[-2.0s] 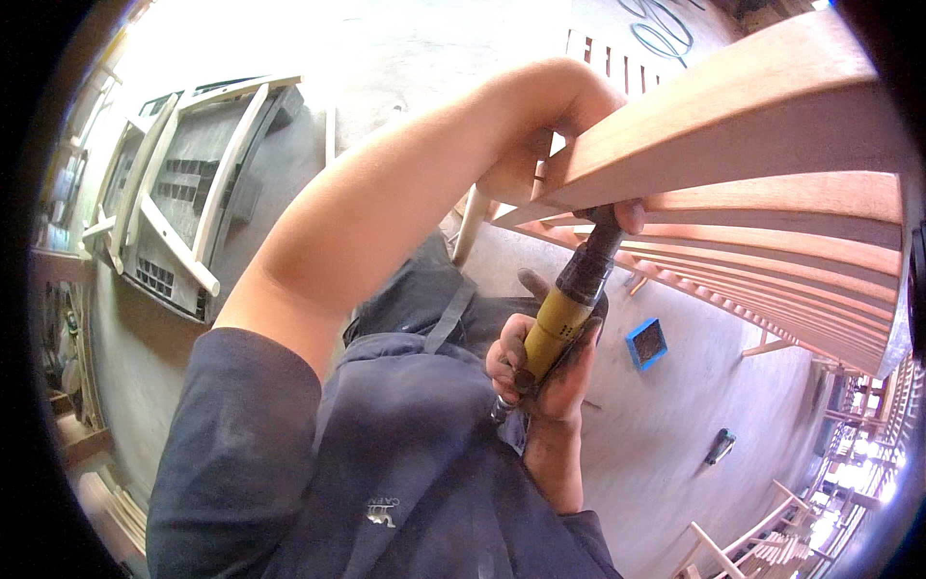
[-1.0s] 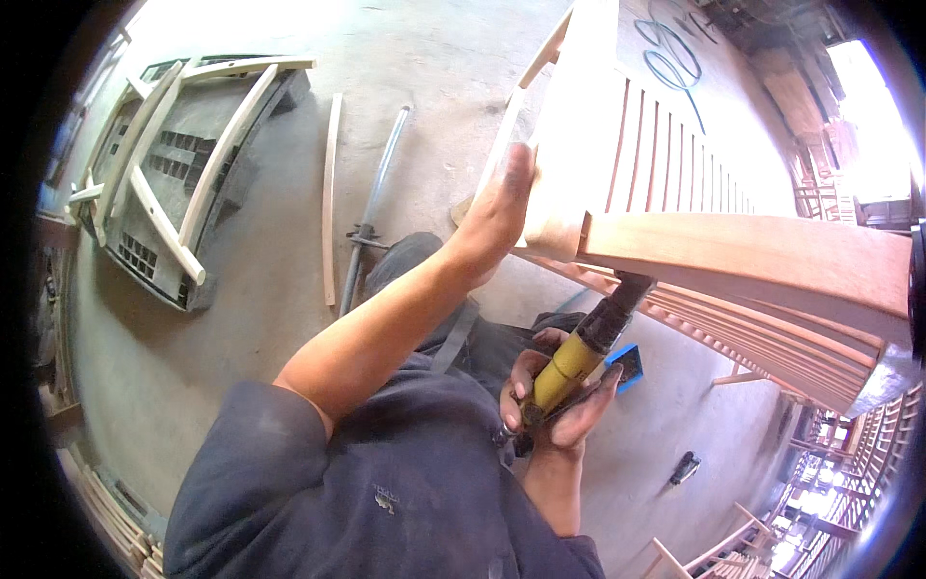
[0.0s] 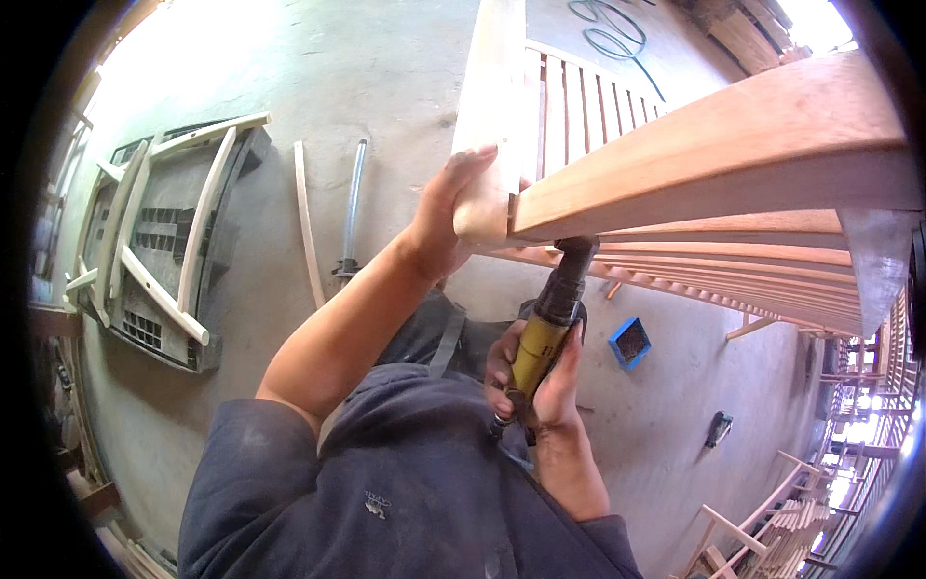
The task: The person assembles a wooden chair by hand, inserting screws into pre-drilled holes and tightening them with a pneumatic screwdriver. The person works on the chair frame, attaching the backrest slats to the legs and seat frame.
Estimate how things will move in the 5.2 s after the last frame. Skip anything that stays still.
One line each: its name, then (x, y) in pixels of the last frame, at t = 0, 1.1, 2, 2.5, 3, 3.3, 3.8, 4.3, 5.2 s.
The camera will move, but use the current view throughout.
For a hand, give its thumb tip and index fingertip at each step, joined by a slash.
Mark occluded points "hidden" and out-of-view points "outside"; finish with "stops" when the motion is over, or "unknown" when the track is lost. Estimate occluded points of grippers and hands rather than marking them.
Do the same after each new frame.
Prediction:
left hand: (480, 145)/(527, 170) (499, 153)/(530, 173) (503, 207)/(503, 167) (497, 182)/(517, 155) (507, 175)/(513, 151) (514, 187)/(512, 151) (492, 158)/(517, 167) (487, 158)/(510, 163) (484, 110)/(541, 145)
right hand: (589, 325)/(514, 353) (605, 360)/(555, 300) (594, 313)/(512, 325) (594, 307)/(523, 319) (595, 306)/(523, 319) (618, 333)/(515, 312) (618, 337)/(515, 319) (608, 339)/(511, 324) (613, 348)/(540, 304)

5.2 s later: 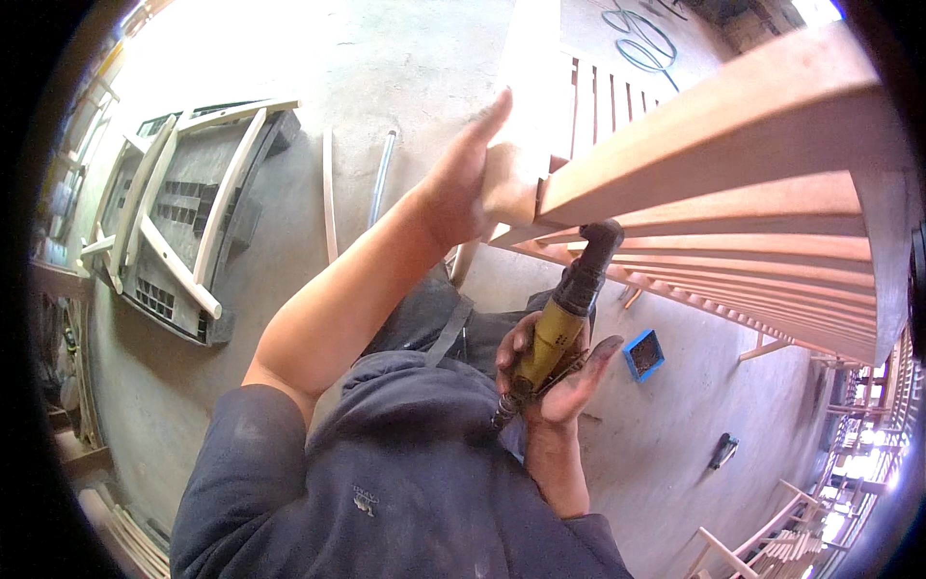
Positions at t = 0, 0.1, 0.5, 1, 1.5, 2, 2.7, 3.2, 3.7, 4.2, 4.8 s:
left hand: (511, 97)/(565, 137) (490, 88)/(559, 121) (516, 118)/(555, 143) (537, 127)/(568, 171) (517, 130)/(535, 140) (520, 128)/(536, 138) (523, 124)/(541, 132) (520, 127)/(540, 132) stops
right hand: (627, 346)/(556, 297) (624, 343)/(558, 294) (615, 318)/(539, 275) (619, 320)/(538, 299) (605, 295)/(529, 325) (612, 298)/(531, 323) (612, 286)/(544, 325) stops

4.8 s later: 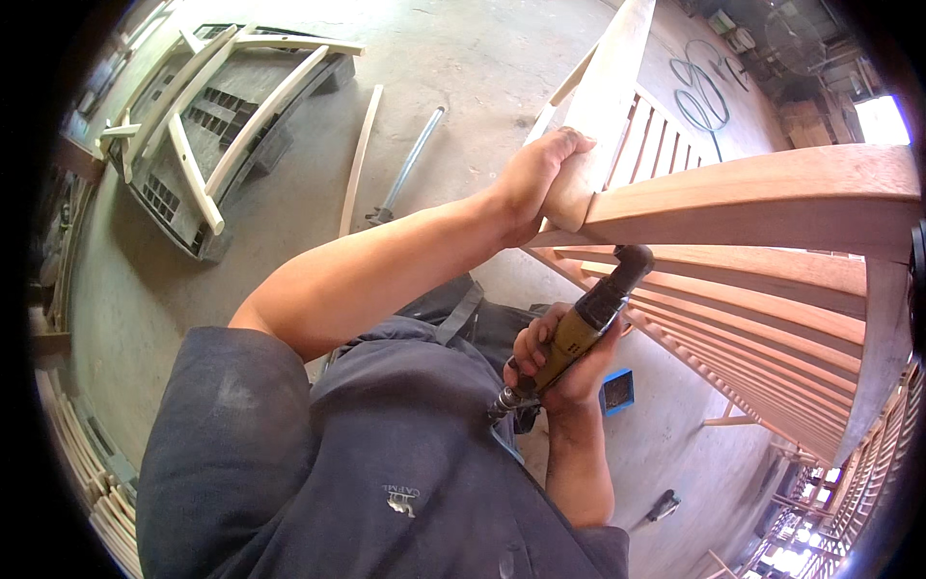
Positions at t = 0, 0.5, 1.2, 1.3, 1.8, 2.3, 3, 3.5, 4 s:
left hand: (586, 139)/(594, 149) (589, 140)/(596, 149) (589, 137)/(600, 148) (588, 138)/(599, 149) (591, 137)/(602, 152) (593, 141)/(601, 154) (599, 143)/(602, 157) (578, 150)/(589, 166) (568, 146)/(558, 110)
right hand: (625, 310)/(554, 332) (626, 306)/(555, 334) (631, 307)/(557, 335) (631, 308)/(557, 336) (633, 306)/(559, 336) (630, 307)/(559, 337) (662, 349)/(573, 311) (622, 373)/(559, 305) (589, 368)/(550, 300)

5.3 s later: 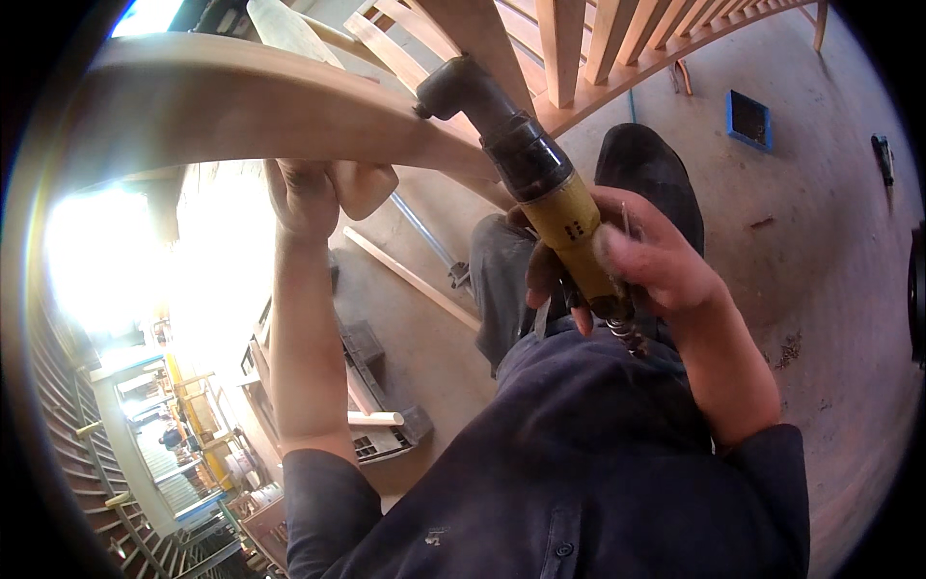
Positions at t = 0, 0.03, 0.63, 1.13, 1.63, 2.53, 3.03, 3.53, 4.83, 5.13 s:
yellow and black pneumatic angle screwdriver: (553, 206) (553, 206) (550, 209) (560, 203) (563, 205) (558, 206) (567, 193) (580, 184) (689, 237) (667, 256)
left hand: (273, 165)/(348, 95) (271, 159)/(348, 93) (465, 265)/(491, 236) (572, 303)/(592, 265) (584, 288)/(586, 232) (317, 168)/(376, 79) (297, 155)/(378, 86) (270, 157)/(379, 81) (173, 295)/(275, 90) (162, 349)/(152, 199)
right hand: (626, 207)/(528, 206) (616, 207)/(528, 207) (586, 176)/(537, 217) (595, 162)/(524, 201) (597, 164)/(525, 211) (643, 123)/(521, 222) (662, 108)/(528, 210) (704, 117)/(544, 197) (758, 221)/(652, 249) (722, 235)/(633, 275)

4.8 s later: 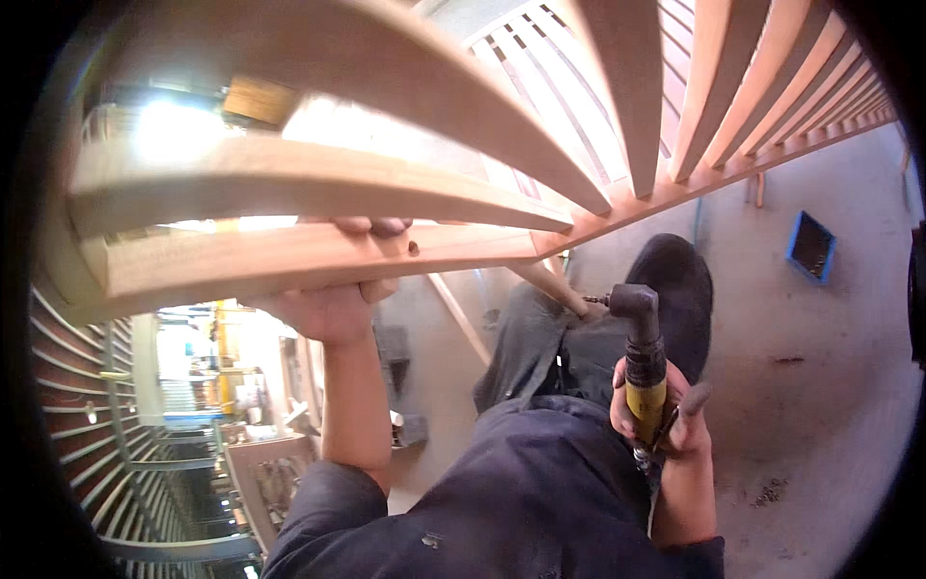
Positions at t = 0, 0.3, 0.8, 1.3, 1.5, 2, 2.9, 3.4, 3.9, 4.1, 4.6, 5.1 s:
yellow and black pneumatic angle screwdriver: (645, 384) (628, 389) (627, 397) (628, 404) (624, 405) (620, 409) (542, 354) (518, 352) (487, 354) (497, 352) (504, 351) (525, 341)
left hand: (241, 317)/(317, 207) (226, 338)/(233, 251) (213, 358)/(222, 255) (242, 354)/(244, 249) (246, 352)/(248, 238) (293, 300)/(254, 248) (359, 267)/(310, 239) (342, 302)/(335, 223) (315, 316)/(351, 215) (321, 328)/(378, 225) (401, 288)/(408, 232) (367, 313)/(409, 234)
right hand: (716, 393)/(615, 379) (684, 389)/(598, 391) (673, 400)/(595, 401) (674, 407)/(595, 414) (663, 405)/(590, 409) (648, 418)/(592, 413) (615, 313)/(510, 372) (604, 321)/(488, 361) (571, 325)/(460, 355) (581, 309)/(462, 353) (581, 369)/(480, 328) (591, 356)/(502, 355)

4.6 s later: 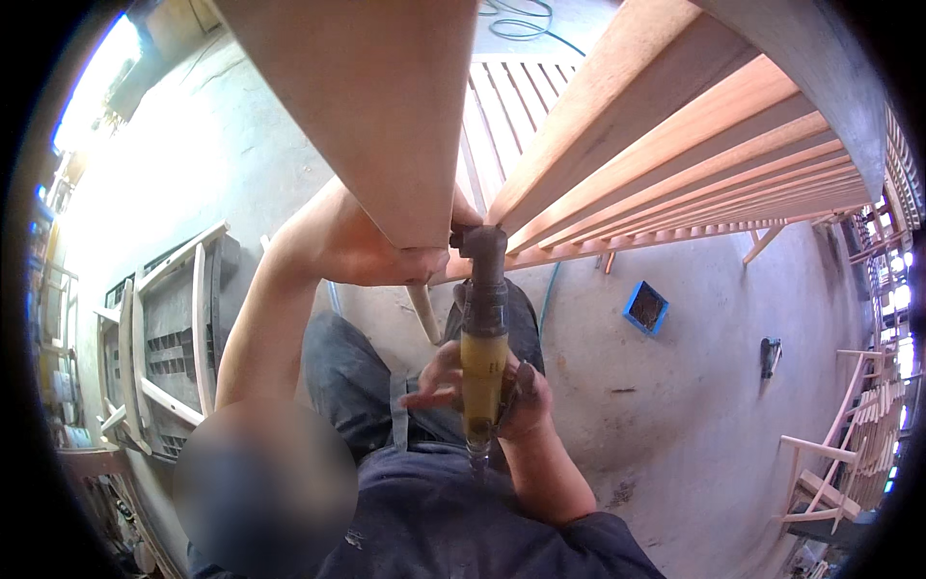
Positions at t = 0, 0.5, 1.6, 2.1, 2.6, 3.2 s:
yellow and black pneumatic angle screwdriver: (483, 345) (477, 342) (500, 331) (580, 354) (581, 430) hidden
left hand: (435, 268)/(472, 219) (425, 282)/(464, 221) (382, 207)/(443, 201) (383, 200)/(441, 207) (406, 244)/(416, 212) (396, 250)/(419, 202)
right hand: (564, 354)/(446, 325) (539, 355)/(448, 355) (568, 334)/(474, 385) (629, 378)/(549, 385) (592, 424)/(574, 437) (554, 437)/(556, 447)

